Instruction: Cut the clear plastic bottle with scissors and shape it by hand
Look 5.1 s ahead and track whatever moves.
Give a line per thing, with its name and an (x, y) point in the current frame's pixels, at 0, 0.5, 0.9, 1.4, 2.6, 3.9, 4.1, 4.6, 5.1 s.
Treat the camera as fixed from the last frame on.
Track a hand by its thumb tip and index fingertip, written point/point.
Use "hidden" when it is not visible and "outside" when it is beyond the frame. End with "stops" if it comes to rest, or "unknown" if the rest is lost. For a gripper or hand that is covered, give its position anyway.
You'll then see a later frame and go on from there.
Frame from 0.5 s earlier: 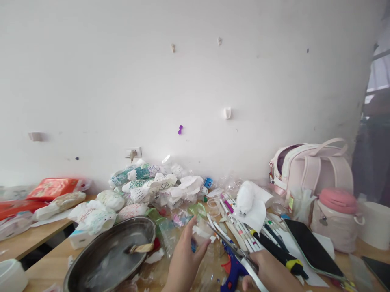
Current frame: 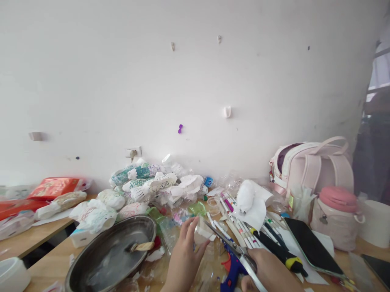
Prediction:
clear plastic bottle with blue cap: (200, 234) (201, 233) (200, 232) (197, 230) (198, 232) (203, 242) (202, 239) (206, 241) (211, 251)
left hand: (201, 239)/(198, 220) (202, 238)/(197, 218) (201, 237)/(193, 217) (196, 232)/(194, 216) (200, 234)/(193, 216) (204, 242)/(197, 223) (203, 241)/(196, 221) (206, 248)/(199, 225) (217, 261)/(209, 229)
right hand: (244, 278)/(245, 275) (240, 278)/(244, 282) (243, 277)/(248, 279) (242, 270)/(252, 275) unknown

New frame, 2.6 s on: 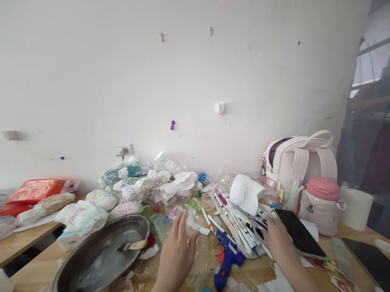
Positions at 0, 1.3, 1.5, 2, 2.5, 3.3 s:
clear plastic bottle with blue cap: (192, 227) (196, 237) (196, 233) (200, 235) (205, 244) (206, 245)
left hand: (193, 230)/(186, 212) (198, 236)/(191, 219) (197, 235)/(189, 217) (200, 242)/(193, 221) (211, 254)/(203, 224) (215, 258)/(207, 226)

